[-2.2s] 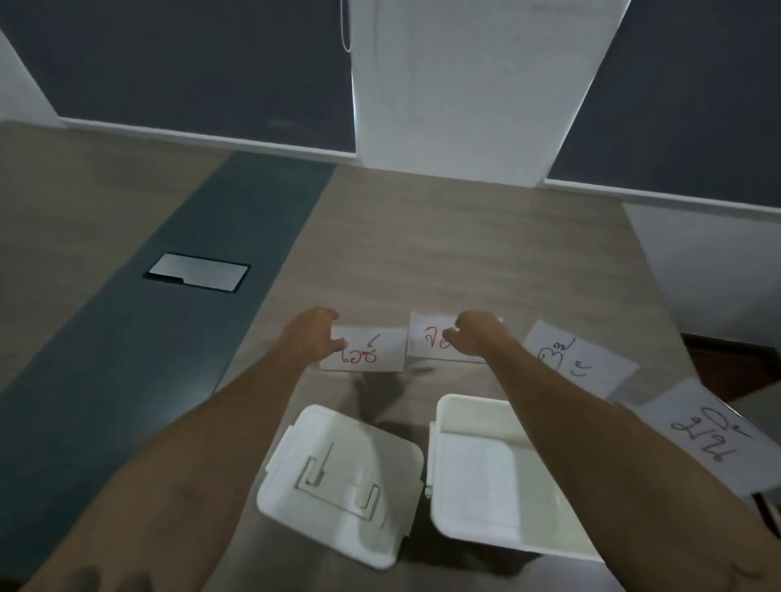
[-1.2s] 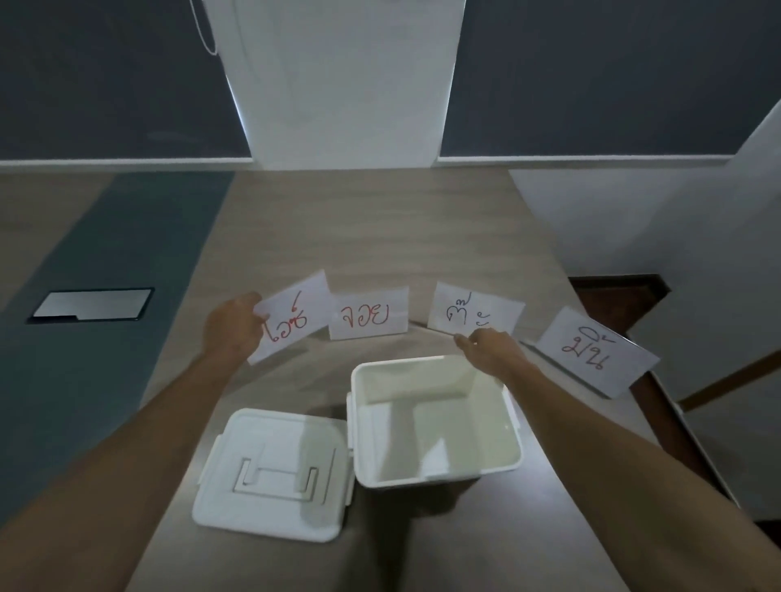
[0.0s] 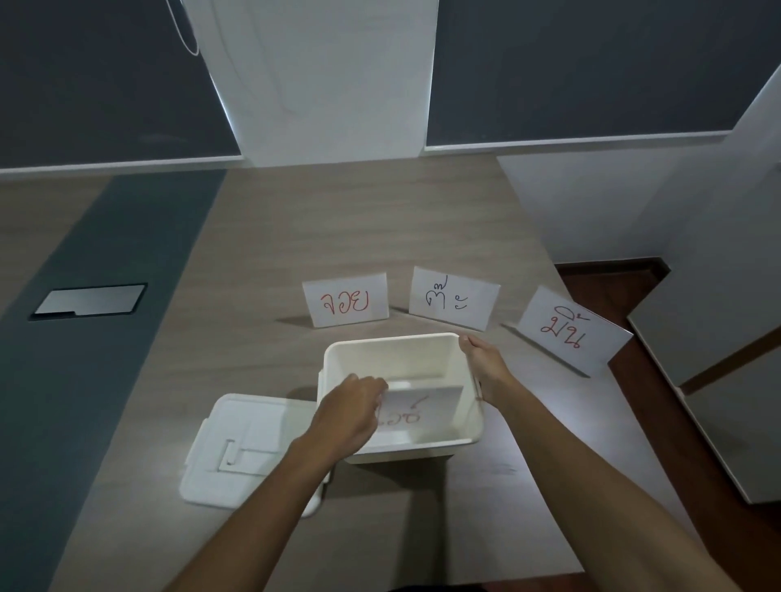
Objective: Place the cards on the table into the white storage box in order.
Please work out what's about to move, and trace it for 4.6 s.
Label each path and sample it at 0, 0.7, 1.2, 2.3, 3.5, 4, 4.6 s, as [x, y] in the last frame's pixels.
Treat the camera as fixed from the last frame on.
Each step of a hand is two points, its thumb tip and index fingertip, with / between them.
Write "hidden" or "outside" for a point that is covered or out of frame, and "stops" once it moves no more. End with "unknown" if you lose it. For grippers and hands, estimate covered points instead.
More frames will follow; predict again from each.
white card with red writing ไอซ์: [409, 411] [418, 444] [405, 439] [405, 439] hidden hidden hidden
white card with red writing จอย: [347, 300] [347, 300] [351, 299] [357, 269] [415, 435] [407, 433] [407, 433]
left hand: [371, 394]/[380, 396] [384, 432]/[390, 445] [345, 297]/[338, 286] [319, 251]/[321, 249] [394, 415]/[383, 434] [348, 361]/[322, 336] [330, 362]/[325, 336]
right hand: [460, 341]/[447, 340] [460, 338]/[449, 338] [456, 333]/[443, 336] [455, 329]/[445, 340] [454, 330]/[444, 341] [456, 330]/[445, 341] [456, 281]/[464, 263]

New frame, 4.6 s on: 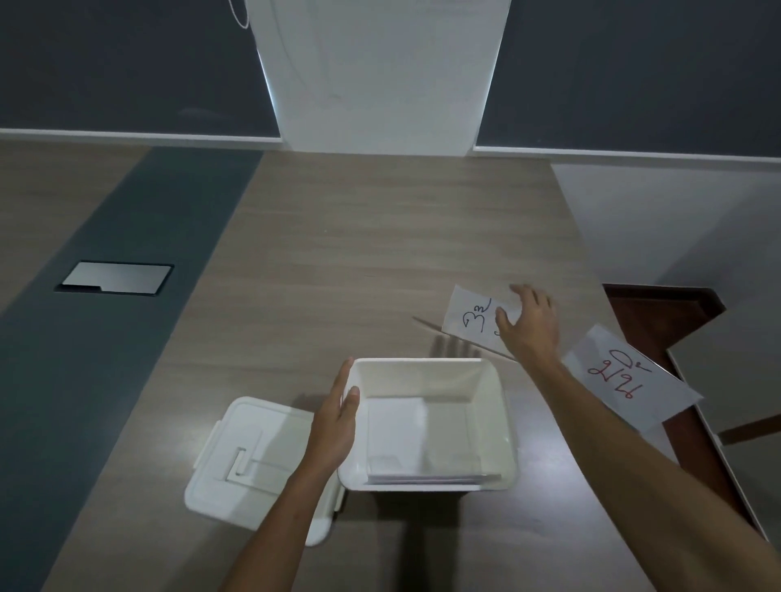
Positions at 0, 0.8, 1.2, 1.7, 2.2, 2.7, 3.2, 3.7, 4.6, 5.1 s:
white card with dark writing ต๊ะ: [487, 321] [470, 291] [433, 384] [416, 464] [421, 475] [434, 473] [434, 473] [434, 473] [434, 473] hidden
white card with red writing มิ้น: [627, 378] [627, 378] [627, 378] [627, 378] [627, 378] [627, 378] [627, 378] [587, 369] [427, 414] [406, 468]
right hand: [502, 310]/[514, 289] [509, 287]/[503, 279] [476, 371]/[464, 362] [443, 446]/[431, 446] [439, 456]/[457, 470] [448, 409]/[449, 416] [600, 358]/[638, 322] [606, 359]/[605, 360] [434, 395]/[435, 394] [408, 448]/[416, 462]

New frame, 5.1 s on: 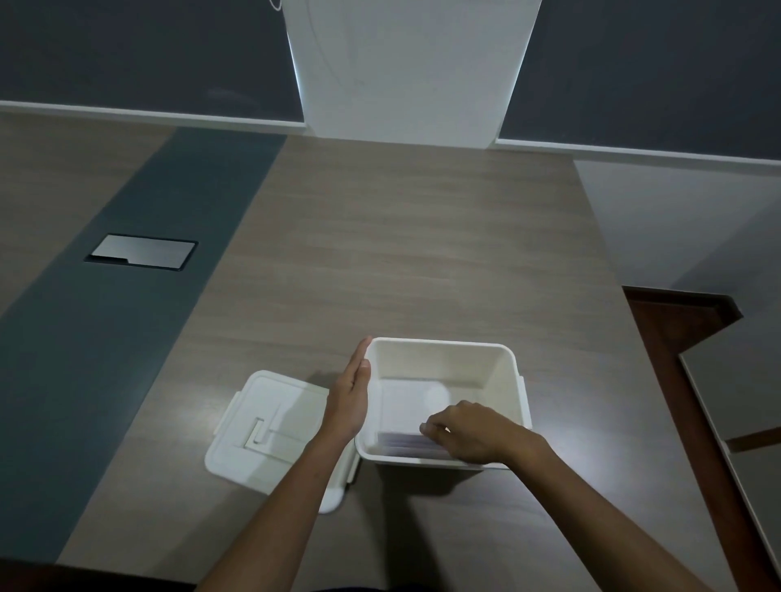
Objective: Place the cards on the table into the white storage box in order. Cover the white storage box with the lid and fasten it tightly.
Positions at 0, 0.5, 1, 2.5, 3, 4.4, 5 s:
white card with red writing มิ้น: [422, 443] [443, 447] [443, 447] [443, 447] [443, 447] hidden hidden
white box lid: [279, 437] [279, 437] [279, 437] [262, 352] [395, 341] [444, 405] [445, 405]
white storage box: [443, 403] [444, 406] [441, 416] [441, 416] [441, 416] [444, 449] [443, 449]
left hand: [365, 360]/[373, 337] [367, 361]/[374, 337] [312, 378]/[302, 364] [245, 353]/[193, 370] [367, 337]/[308, 336] [368, 393]/[371, 378] [367, 395]/[363, 380]
right hand: [425, 424]/[431, 439] [420, 414]/[427, 440] [449, 382]/[447, 380] [499, 379]/[512, 349] [526, 354]/[524, 332] [521, 394]/[526, 383] [522, 396]/[522, 389]

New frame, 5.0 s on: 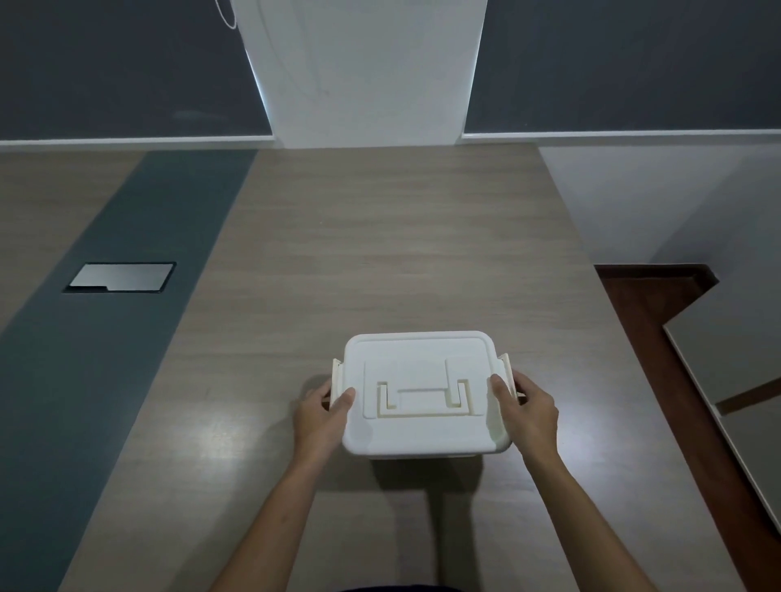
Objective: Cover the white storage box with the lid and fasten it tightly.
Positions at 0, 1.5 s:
white storage box: [425, 435] [421, 419]
left hand: [349, 392]/[345, 379] [354, 410]/[352, 396]
right hand: [498, 377]/[499, 371] [502, 402]/[496, 388]

